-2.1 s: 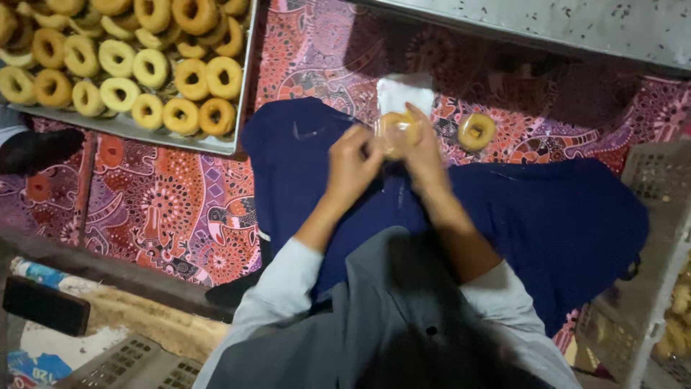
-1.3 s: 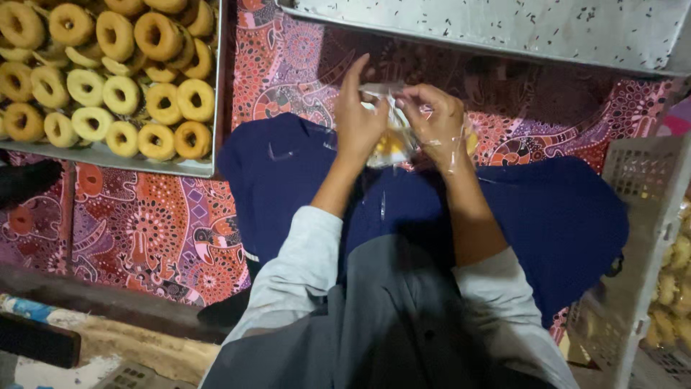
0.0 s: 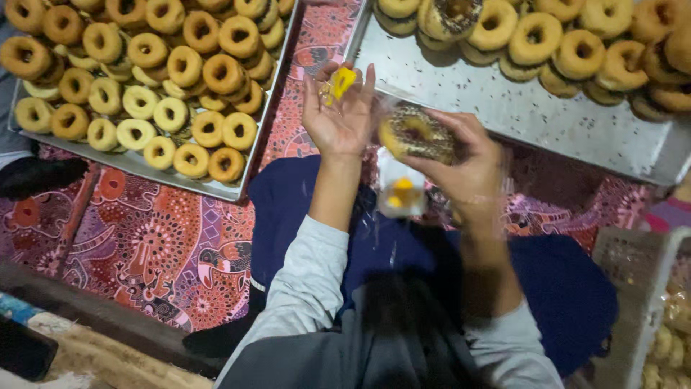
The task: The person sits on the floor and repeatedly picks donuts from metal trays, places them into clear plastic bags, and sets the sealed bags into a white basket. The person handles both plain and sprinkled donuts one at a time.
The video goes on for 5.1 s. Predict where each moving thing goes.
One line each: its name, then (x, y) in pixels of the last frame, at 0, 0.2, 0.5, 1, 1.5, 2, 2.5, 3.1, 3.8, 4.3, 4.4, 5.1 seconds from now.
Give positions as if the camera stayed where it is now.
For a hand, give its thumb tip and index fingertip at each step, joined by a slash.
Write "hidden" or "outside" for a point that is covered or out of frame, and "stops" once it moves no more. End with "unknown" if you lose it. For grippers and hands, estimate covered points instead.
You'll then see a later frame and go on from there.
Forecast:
chocolate sprinkled donut: (417, 135) (383, 131) (358, 167) (313, 255) (315, 253) (340, 246) (348, 224) (473, 201) hidden hidden hidden hidden
clear plastic bag with yellow logo: (341, 84) (376, 116) (357, 159) (318, 239) (313, 243) (341, 240) (348, 224) (473, 201) hidden hidden hidden hidden
clear plastic bag with yellow logo: hidden hidden hidden hidden hidden hidden hidden hidden hidden (485, 177) (475, 182) (422, 126)
left hand: (306, 78)/(331, 63) (341, 105)/(367, 80) (390, 222)/(370, 184) (300, 222)/(307, 220) (297, 230)/(301, 216) (317, 220)/(323, 217) (334, 234)/(333, 239) (473, 194)/(467, 186) (404, 167)/(404, 161) (464, 194)/(481, 178) (474, 195)/(486, 171) (421, 172)/(416, 153)
right hand: (411, 154)/(433, 107) (376, 147)/(403, 106) (376, 189)/(379, 149) (316, 250)/(321, 245) (352, 215)/(353, 189) (355, 217)/(340, 210) (368, 225)/(372, 224) (487, 199)/(498, 196) (599, 305)/(622, 302) (525, 202)/(544, 178) (482, 178)/(486, 164) (421, 169)/(425, 136)

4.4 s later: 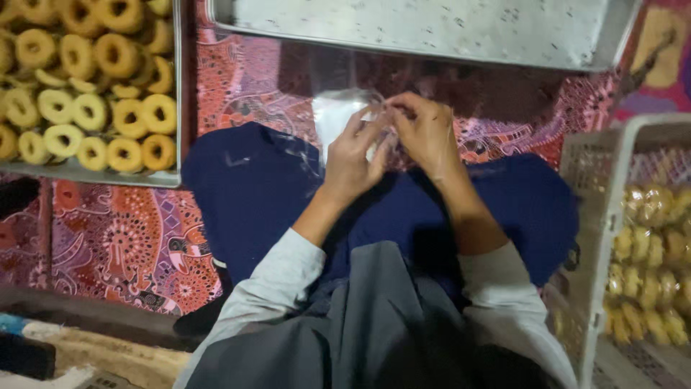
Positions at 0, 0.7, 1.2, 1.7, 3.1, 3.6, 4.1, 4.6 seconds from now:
chocolate sprinkled donut: hidden hidden outside (230, 106) (258, 137) (251, 215) (245, 244) (256, 220)
clear plastic bag with yellow logo: (380, 121) (287, 76) (216, 76) (205, 80) (241, 119) (251, 209) (244, 239) (256, 212)
left hand: (379, 137)/(379, 107) (300, 129)/(280, 110) (162, 69)/(178, 60) (164, 84)/(180, 46) (225, 124)/(233, 91) (234, 209)/(242, 197) (231, 217)/(234, 207) (227, 229)/(217, 214)
right hand: (392, 114)/(393, 97) (316, 123)/(304, 85) outside (249, 134)/(246, 84) (271, 167)/(265, 123) (263, 204)/(260, 187) (225, 232)/(205, 220) (272, 223)/(265, 200)

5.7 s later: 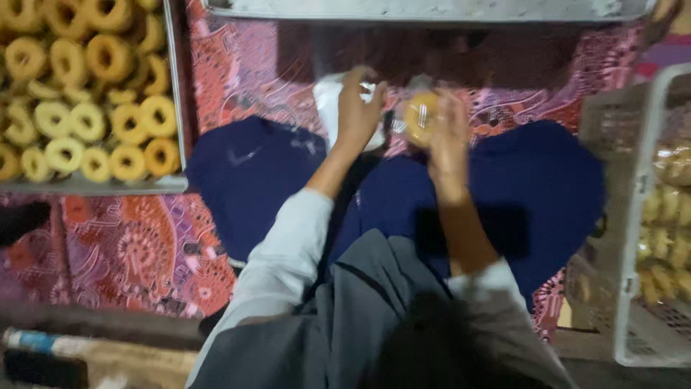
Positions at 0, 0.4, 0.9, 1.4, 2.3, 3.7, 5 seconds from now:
chocolate sprinkled donut: (422, 118) (424, 146) (419, 144) (413, 143) stops
clear plastic bag with yellow logo: (422, 113) (424, 146) (419, 144) (413, 143) stops
chocolate sprinkled donut: hidden hidden hidden hidden (203, 98) (256, 172) (263, 146)
clear plastic bag with yellow logo: hidden (417, 93) (358, 94) (274, 76) (152, 72) (211, 118) (238, 118)
left hand: (382, 87)/(370, 81) (413, 70)/(408, 60) (348, 88)/(343, 83) (268, 105)/(238, 84) (100, 73)/(123, 54) (217, 129)/(226, 118) (288, 165)/(211, 130)
right hand: (434, 110)/(429, 100) (440, 131)/(444, 116) (380, 86)/(378, 78) (305, 119)/(287, 96) (208, 115)/(209, 39) (273, 194)/(268, 145) (297, 168)/(280, 123)

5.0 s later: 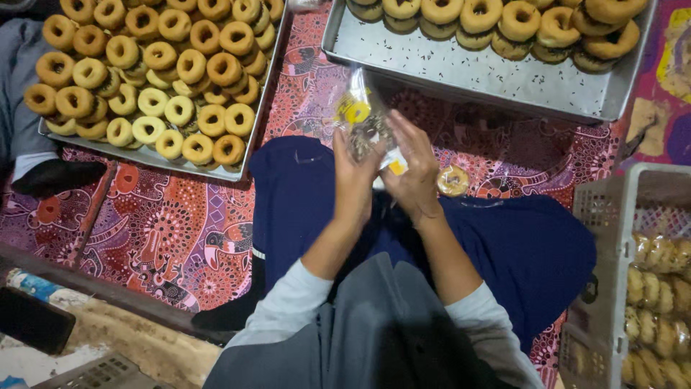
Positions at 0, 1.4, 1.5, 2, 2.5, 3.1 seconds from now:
chocolate sprinkled donut: (368, 135) (338, 208) (330, 219) (322, 208) (332, 211) (409, 183)
clear plastic bag with yellow logo: (360, 111) (344, 197) (332, 209) (322, 199) (328, 201) (409, 183)
left hand: (385, 150)/(337, 116) (324, 203)/(328, 195) (316, 199)/(321, 191) (304, 194)/(307, 183) (305, 191)/(314, 190) (397, 176)/(391, 171)
right hand: (382, 162)/(388, 121) (358, 165)/(352, 148) (368, 164)/(363, 146) (370, 173)/(367, 159) (342, 186)/(337, 182) (423, 175)/(428, 167)

